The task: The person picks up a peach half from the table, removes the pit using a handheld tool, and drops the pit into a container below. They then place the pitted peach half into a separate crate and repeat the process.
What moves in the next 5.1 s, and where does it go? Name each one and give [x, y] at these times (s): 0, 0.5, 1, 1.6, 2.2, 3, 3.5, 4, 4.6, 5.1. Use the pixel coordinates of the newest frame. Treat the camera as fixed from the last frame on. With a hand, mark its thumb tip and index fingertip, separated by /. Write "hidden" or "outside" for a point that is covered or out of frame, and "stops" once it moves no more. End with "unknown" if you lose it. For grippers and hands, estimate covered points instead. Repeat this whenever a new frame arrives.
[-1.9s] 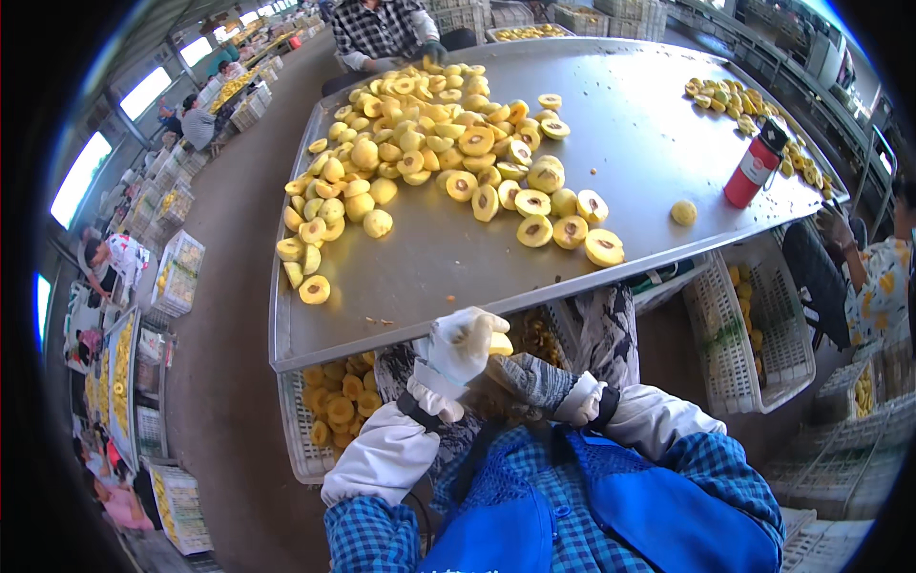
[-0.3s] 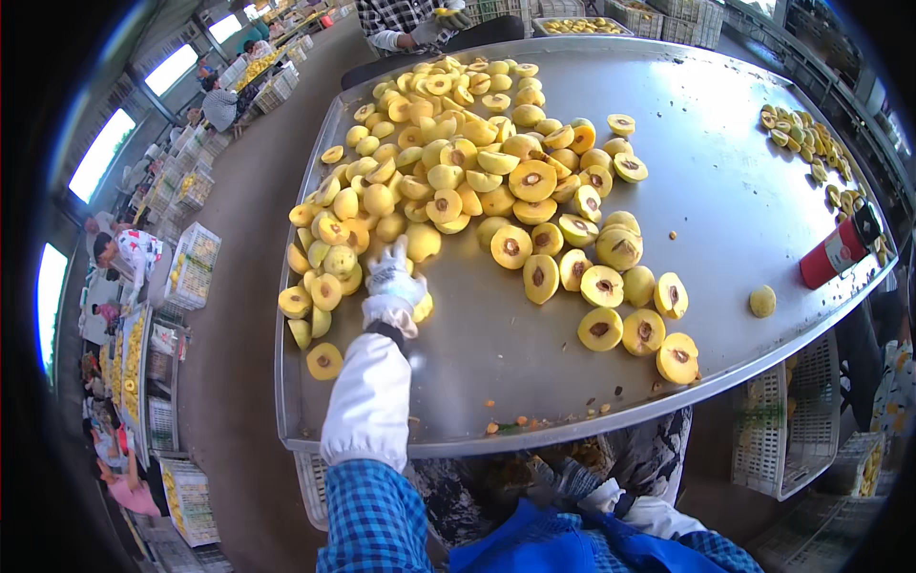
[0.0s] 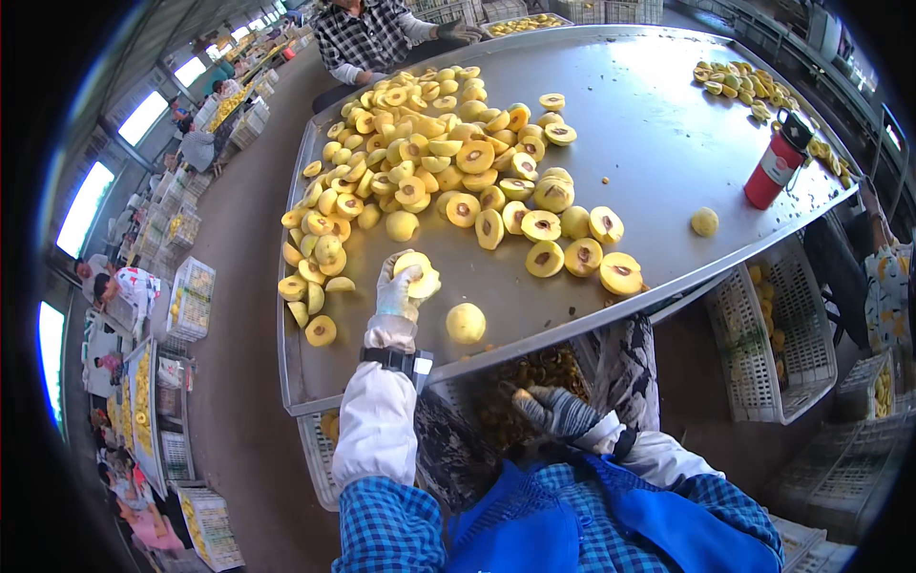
metal pitting tool: [515, 397] [486, 356] [489, 379] [529, 425] [503, 364] [485, 379] [489, 380] [492, 398] [501, 404] [509, 416]
yellow peach half: [415, 274] [475, 371] [495, 382] hidden hidden hidden hidden hidden hidden hidden
yellow peach half: [465, 322] [465, 322] [465, 322] [465, 322] [449, 350] [478, 378] [484, 378] [486, 385] [490, 384] [511, 389]
left hand: [418, 262]/[411, 250] [435, 332]/[459, 311] [446, 334]/[476, 328] [393, 377]/[361, 360] [412, 320]/[453, 312] [457, 348]/[484, 344] [453, 346]/[485, 342] [481, 352]/[489, 351] [495, 362]/[500, 361] [481, 356]/[513, 359]
right hand: [519, 399]/[516, 403] [487, 363]/[500, 358] [494, 384]/[486, 398] [529, 419]/[544, 420] [513, 381]/[516, 374] [490, 381]/[495, 399] [495, 384]/[500, 396] [505, 389]/[510, 431] [499, 391]/[501, 426] [519, 397]/[496, 411]

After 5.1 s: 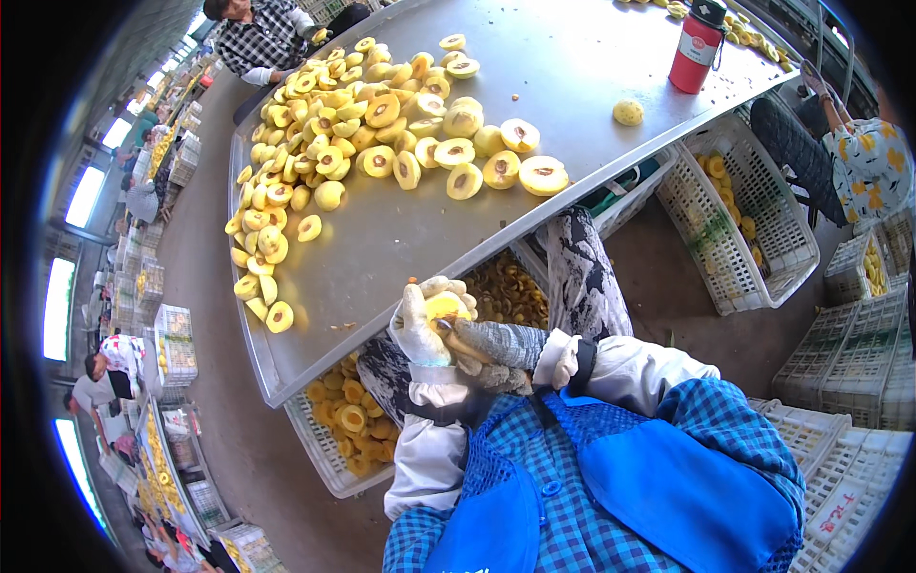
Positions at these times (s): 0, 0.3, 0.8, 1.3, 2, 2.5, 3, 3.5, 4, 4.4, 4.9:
metal pitting tool: [455, 340] [470, 356] [470, 348] [469, 340] [399, 299] [410, 317] [418, 319] [432, 328] [440, 358] [445, 340] [451, 320]
yellow peach half: [445, 308] [407, 333] [384, 367] hidden hidden hidden hidden hidden hidden hidden hidden
yellow peach half: [309, 228] [309, 228] [309, 228] [312, 234] [378, 295] [390, 307] [399, 310] [417, 311] [372, 344] hidden hidden
yellow peach half: [329, 195] [329, 195] [329, 195] [329, 195] [329, 195] [329, 195] [329, 195] [329, 195] [329, 195] [329, 195] [323, 240]
left hand: [408, 282]/[443, 280] [371, 312]/[396, 298] [365, 362]/[370, 350] [318, 230]/[298, 226] [347, 281]/[365, 264] [346, 291]/[376, 282] [354, 299]/[382, 286] [368, 292]/[409, 290] [331, 325]/[358, 317] [331, 225]/[298, 207] [291, 229]/[323, 218]
right hand: [461, 317]/[441, 337] [461, 366]/[470, 367] [383, 382]/[371, 358] [471, 352]/[467, 325] [407, 310]/[411, 296] [416, 317]/[425, 313] [425, 326]/[428, 317] [435, 329]/[428, 339] [446, 341]/[457, 377] [476, 359]/[480, 369] [460, 323]/[461, 325]

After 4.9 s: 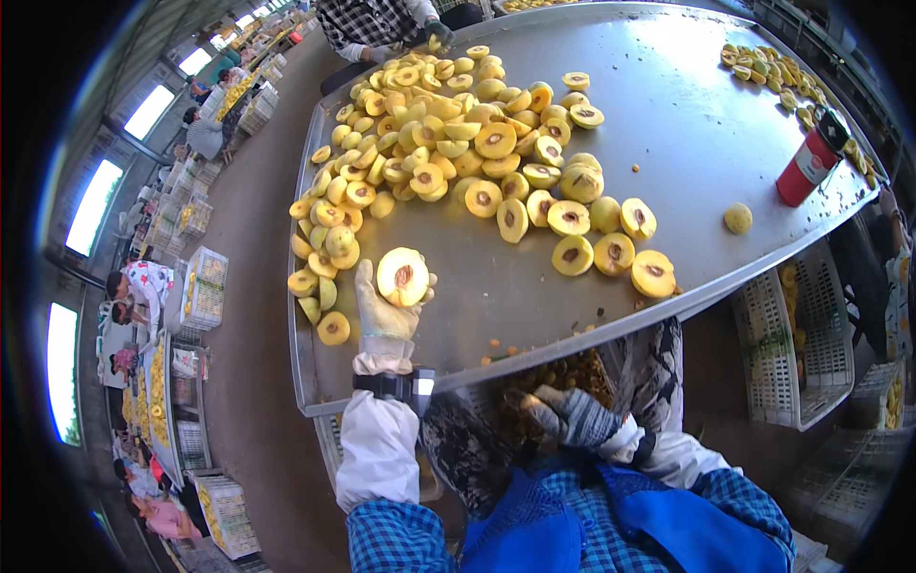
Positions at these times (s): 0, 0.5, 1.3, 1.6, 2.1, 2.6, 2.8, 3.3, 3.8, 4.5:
metal pitting tool: [521, 398] [489, 370] [512, 377] [513, 391] [518, 406] [547, 434] [542, 411] [544, 413] [545, 414] hidden
yellow peach half: [402, 276] [469, 367] [499, 381] [476, 390] [504, 395] [521, 430] [524, 412] [513, 401] [497, 404] hidden
left hand: [369, 257]/[406, 251] [433, 347]/[458, 325] [472, 364]/[495, 343] [434, 372]/[476, 350] [461, 368]/[508, 360] [531, 373]/[535, 415] [521, 390]/[529, 399] [524, 380]/[515, 371] [467, 379]/[491, 375] [367, 193]/[353, 184]
right hand: [531, 406]/[528, 403] [494, 382]/[506, 366] [516, 395]/[518, 384] [525, 401]/[532, 386] [520, 418]/[542, 405] [546, 437]/[556, 427] [532, 423]/[530, 427] [540, 423]/[528, 425] [549, 415]/[525, 424] [565, 395]/[567, 391]

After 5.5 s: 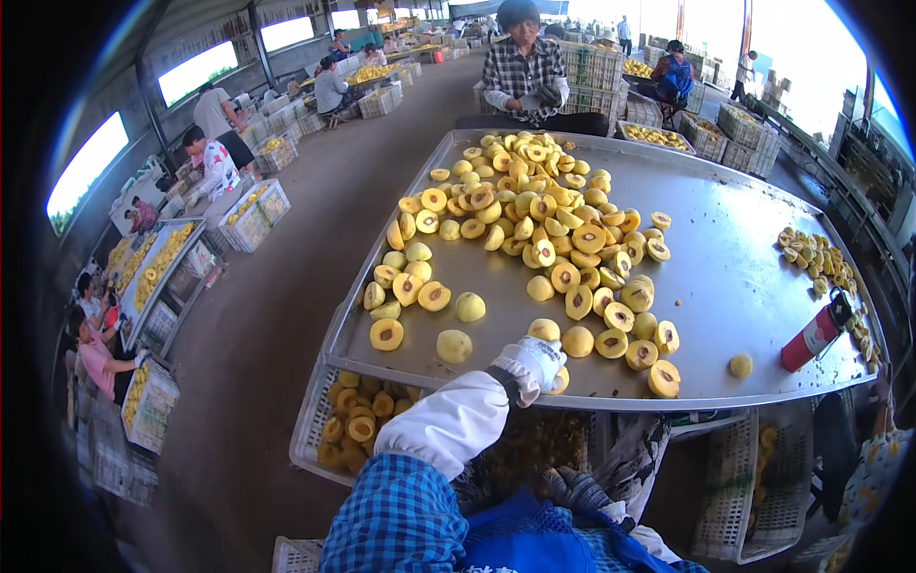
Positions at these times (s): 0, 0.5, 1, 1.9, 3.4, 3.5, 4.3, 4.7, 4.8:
metal pitting tool: hidden [572, 451] [562, 389] [560, 402] [566, 402] [563, 401] [555, 414] stops
yellow peach half: [555, 378] [551, 346] [537, 372] [549, 390] [551, 393] [551, 393] [552, 408] stops
left hand: [558, 377]/[551, 362] [561, 338]/[557, 328] [518, 331]/[556, 344] [548, 367]/[558, 366] [537, 355]/[567, 362] [538, 354]/[566, 362] [541, 382]/[564, 378] stops
right hand: [551, 474]/[550, 474] [568, 464]/[564, 450] [573, 407]/[571, 398] [565, 409]/[555, 414] [568, 414]/[561, 397] [571, 412]/[562, 401] [556, 430]/[549, 426] [558, 426]/[543, 425] [559, 422]/[543, 430]

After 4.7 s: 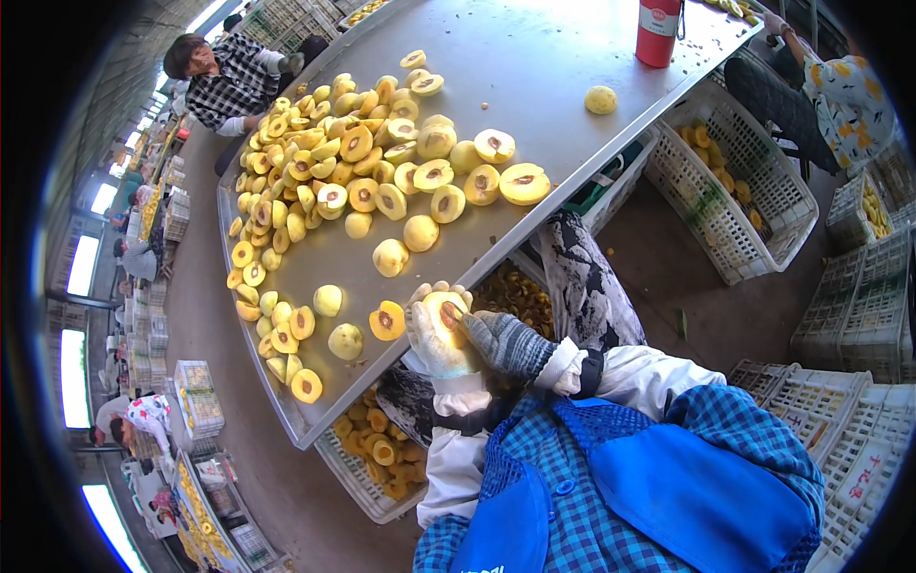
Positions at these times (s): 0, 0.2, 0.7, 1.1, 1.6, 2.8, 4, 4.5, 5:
metal pitting tool: [455, 312] [454, 316] [465, 319] [480, 336] [471, 371] [417, 323] [472, 360] [478, 371] [428, 320]
yellow peach half: [445, 318] [446, 319] [453, 315] [461, 331] [432, 346] hidden hidden hidden hidden
yellow peach half: [386, 321] [386, 321] [386, 321] [386, 321] [386, 321] [400, 327] [435, 340] hidden hidden
yellow peach half: [391, 258] [391, 258] [391, 258] [391, 258] [391, 258] [391, 258] [391, 258] [396, 257] [399, 314]
left hand: [409, 305]/[424, 286] [408, 307]/[428, 285] [416, 295]/[438, 279] [456, 315]/[467, 300] [393, 335]/[422, 308] [357, 320]/[395, 293] [399, 323]/[425, 310] [403, 271]/[381, 240] [360, 307]/[388, 285]
right hand: [463, 328]/[460, 332] [459, 325]/[464, 335] [465, 313]/[466, 340] [476, 336]/[491, 353] [468, 362]/[459, 372] [433, 333]/[434, 324] [468, 346]/[472, 371] [485, 368]/[494, 371] [449, 335]/[443, 326]

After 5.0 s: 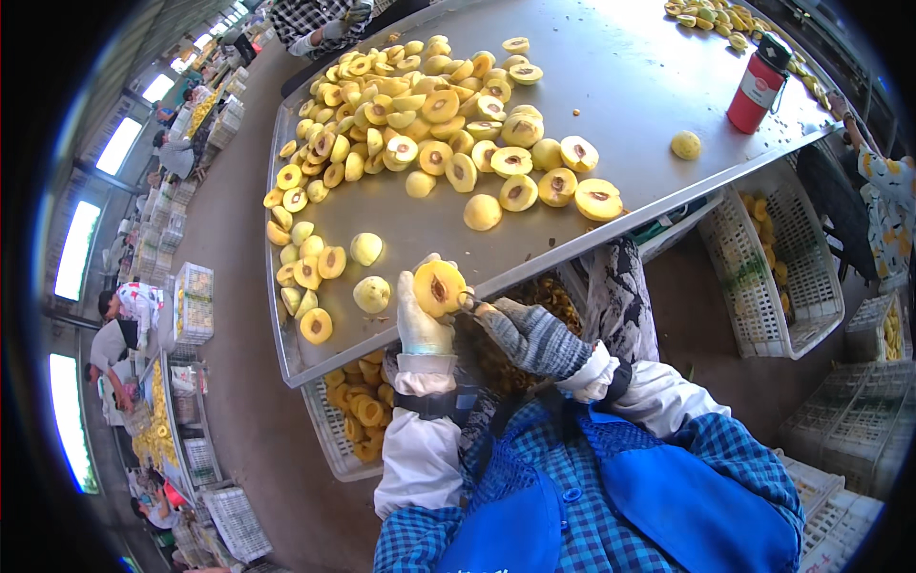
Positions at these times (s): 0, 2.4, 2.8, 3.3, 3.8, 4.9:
metal pitting tool: [471, 302] [498, 362] [495, 358] [505, 328] [461, 306] [484, 326]
yellow peach half: [439, 288] [489, 334] hidden hidden hidden hidden
pale yellow peach half: [366, 248] [366, 248] [366, 248] [376, 230] [443, 304] [470, 323]
left hand: [403, 269]/[437, 255] [453, 303]/[493, 301] [347, 351]/[315, 336] [355, 220]/[370, 213] [409, 281]/[436, 263] [437, 305]/[458, 290]
right hand: [489, 324]/[483, 313] [504, 370]/[484, 364] [506, 364]/[501, 368] [511, 337]/[504, 341] [470, 319]/[473, 311] [488, 335]/[496, 336]

